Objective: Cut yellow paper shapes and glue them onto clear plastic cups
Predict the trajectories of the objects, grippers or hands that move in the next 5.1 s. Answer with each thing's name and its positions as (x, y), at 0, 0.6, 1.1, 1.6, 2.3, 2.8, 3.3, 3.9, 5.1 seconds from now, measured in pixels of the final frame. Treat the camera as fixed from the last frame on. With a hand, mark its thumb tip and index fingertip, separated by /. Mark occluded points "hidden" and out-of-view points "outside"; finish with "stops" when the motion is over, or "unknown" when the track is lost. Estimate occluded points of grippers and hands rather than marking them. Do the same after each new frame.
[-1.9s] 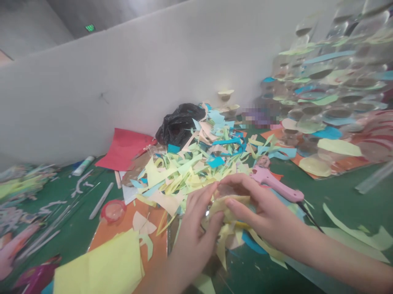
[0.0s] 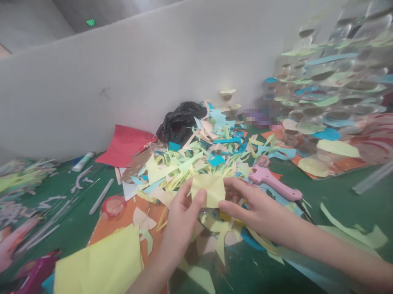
clear plastic cup with yellow paper cover: (208, 191) (214, 194) (199, 187) (187, 181) (190, 183) (159, 175) (168, 178) (180, 182) (190, 187)
scissors with red and yellow handles: hidden hidden (223, 205) (223, 202) (223, 202) (220, 189) (241, 187) (235, 195) (235, 195)
left hand: (204, 186)/(200, 176) (211, 191)/(206, 183) unknown
right hand: (217, 202)/(217, 191) (219, 196)/(222, 199) (277, 184)/(267, 188) (252, 200)/(246, 203) (246, 202)/(244, 207) (242, 196)/(234, 195) (236, 205)/(238, 196) (235, 224)/(233, 209) (235, 217)/(240, 210)

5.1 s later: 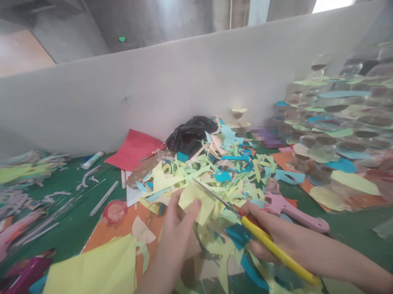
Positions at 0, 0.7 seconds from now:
right hand: (243, 243)/(248, 235) (235, 232)/(252, 234)

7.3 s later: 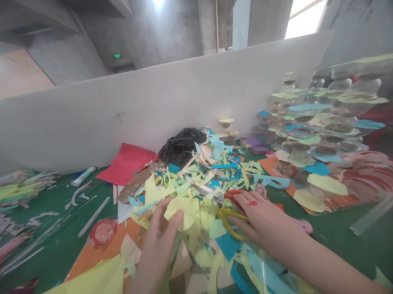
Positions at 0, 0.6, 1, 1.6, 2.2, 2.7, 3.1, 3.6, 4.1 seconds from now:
clear plastic cup with yellow paper cover: (182, 212) (198, 220) (212, 233) (218, 241) (222, 241) (222, 242) (215, 240) (221, 249) (217, 260)
left hand: (178, 206)/(176, 202) (190, 213)/(192, 205) (203, 223)/(204, 214) (210, 230)/(214, 225) (207, 229)/(216, 221) (215, 239)/(216, 222) (208, 244)/(214, 221) (204, 248)/(214, 250) (211, 269)/(210, 244)
right hand: (235, 214)/(231, 202) (268, 191)/(261, 177) (224, 235)/(220, 205) (223, 235)/(217, 223) (223, 235)/(220, 223) (224, 236)/(219, 221) (229, 239)/(214, 219) (230, 239)/(216, 237) outside/(231, 276)

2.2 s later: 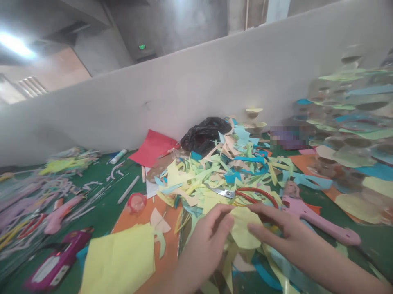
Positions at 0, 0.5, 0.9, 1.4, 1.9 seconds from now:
clear plastic cup with yellow paper cover: (244, 227) (244, 228) (238, 225) (244, 234) (238, 243)
left hand: (231, 213)/(239, 208) (239, 224)/(239, 209) (231, 227)/(238, 208) (227, 230)/(237, 233) (234, 249)/(232, 228)
right hand: (247, 222)/(241, 211) (248, 223)/(240, 209) (253, 227)/(237, 206) (254, 227)/(239, 223) (250, 291)/(252, 260)

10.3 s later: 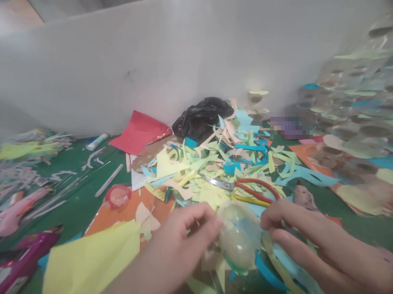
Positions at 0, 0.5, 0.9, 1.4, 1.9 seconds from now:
clear plastic cup with yellow paper cover: (238, 234) (245, 254) (244, 255) (245, 255) (244, 251)
left hand: (220, 216)/(209, 241) (232, 236)/(215, 264) (228, 237)/(212, 264) (228, 239)/(212, 264) (228, 233)/(213, 257)
right hand: (260, 228)/(266, 248) (249, 229)/(273, 255) (251, 233)/(276, 259) (251, 234)/(276, 260) (248, 229)/(273, 252)

